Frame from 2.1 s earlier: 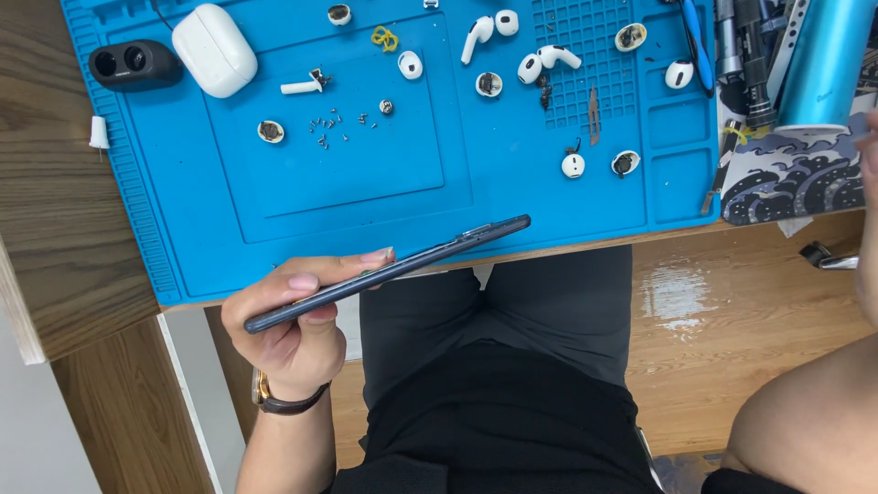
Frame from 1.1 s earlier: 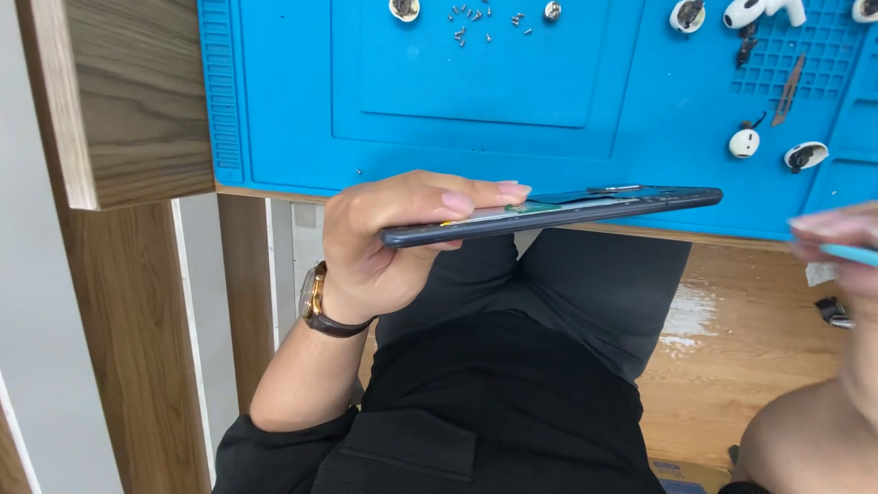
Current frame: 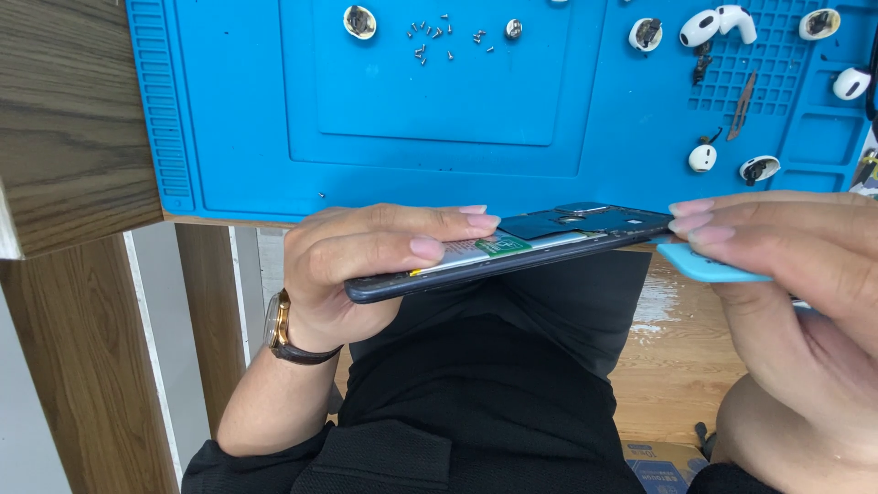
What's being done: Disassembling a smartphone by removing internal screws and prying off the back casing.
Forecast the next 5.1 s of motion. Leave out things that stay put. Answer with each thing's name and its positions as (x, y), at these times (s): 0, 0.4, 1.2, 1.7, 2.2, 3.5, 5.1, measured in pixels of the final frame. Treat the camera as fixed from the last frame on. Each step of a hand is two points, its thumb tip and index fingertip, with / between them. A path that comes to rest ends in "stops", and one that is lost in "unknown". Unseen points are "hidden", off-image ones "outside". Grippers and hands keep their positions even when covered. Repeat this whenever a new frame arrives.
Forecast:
dark smartphone with exposed battery: (513, 251) (514, 250) (499, 252) (516, 271) (529, 244) (499, 242) (517, 261)
light blue plastic pry pick: (708, 265) (676, 294) hidden hidden hidden hidden hidden
left hand: (441, 284)/(436, 248) (434, 276)/(432, 248) (426, 283)/(426, 247) (431, 309)/(451, 282) (398, 227)/(424, 220) (423, 270)/(432, 239) (442, 297)/(442, 262)
right hand: (707, 279)/(696, 242) (670, 288)/(682, 276) unknown

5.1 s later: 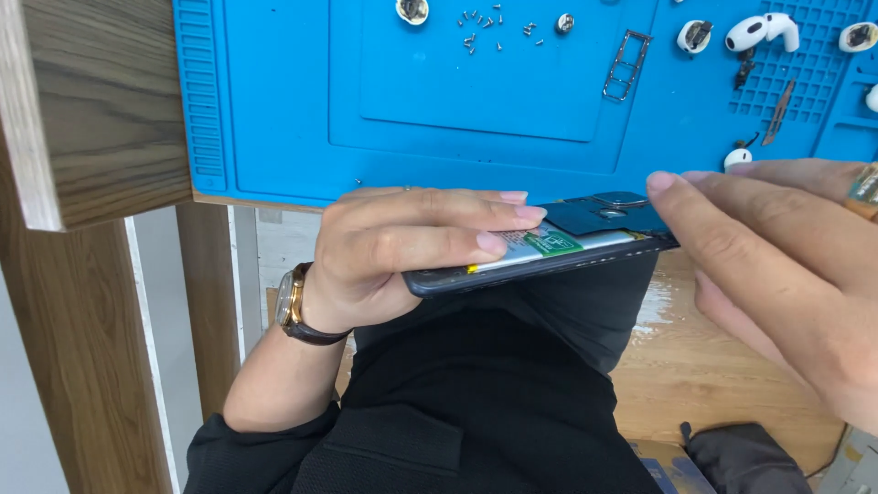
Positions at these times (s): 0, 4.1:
dark smartphone with exposed battery: (556, 247) (533, 176)
left hand: (483, 279)/(493, 242) (470, 171)/(487, 170)
right hand: (711, 273)/(651, 175) (402, 347)/(391, 308)

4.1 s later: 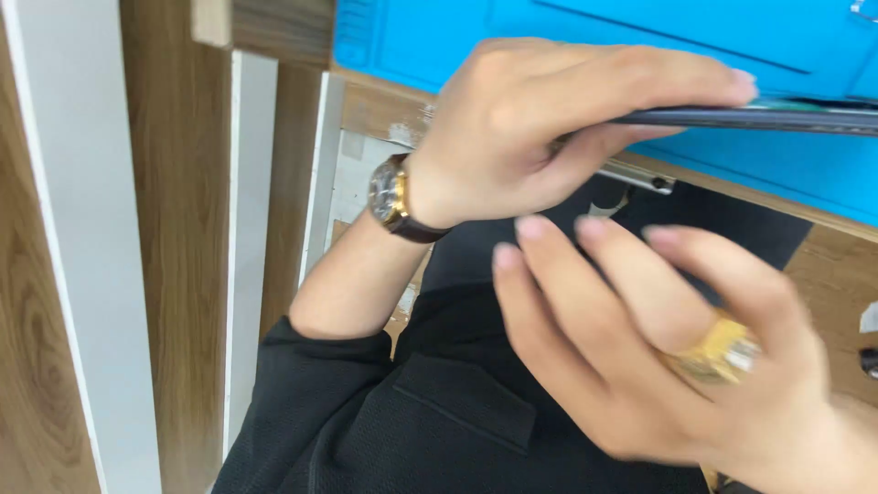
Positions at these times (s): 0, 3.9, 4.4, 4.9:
dark smartphone with exposed battery: (782, 117) (786, 115) (826, 100) (849, 108)
left hand: (670, 107)/(727, 96) (624, 166)/(606, 75) (648, 176)/(633, 101) (656, 167)/(640, 109)

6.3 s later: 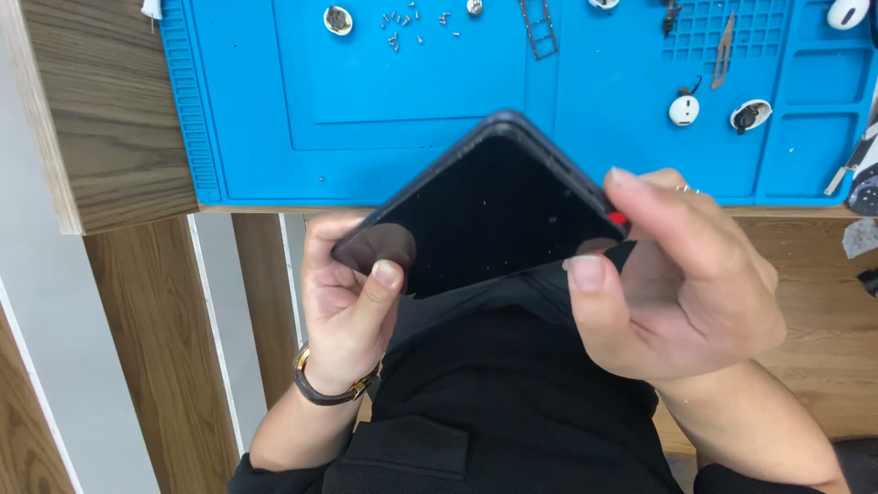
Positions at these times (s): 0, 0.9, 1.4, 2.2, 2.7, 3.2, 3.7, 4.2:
dark smartphone with exposed battery: (480, 213) (465, 198) (472, 198) (493, 206) (502, 214) (514, 216) (490, 156) (502, 153)
left hand: (390, 271)/(373, 234) (406, 259)/(418, 205) (407, 254)/(428, 222) (403, 271)/(397, 228) (408, 276)/(393, 233) (375, 256)/(375, 250) (457, 173)/(438, 177) (464, 217)/(462, 152)
right hand: (585, 253)/(634, 186) (499, 240)/(545, 148) (532, 220)/(556, 126) (573, 244)/(608, 153) (619, 234)/(646, 155) (682, 145)/(666, 85) (584, 238)/(621, 60) (591, 216)/(597, 80)

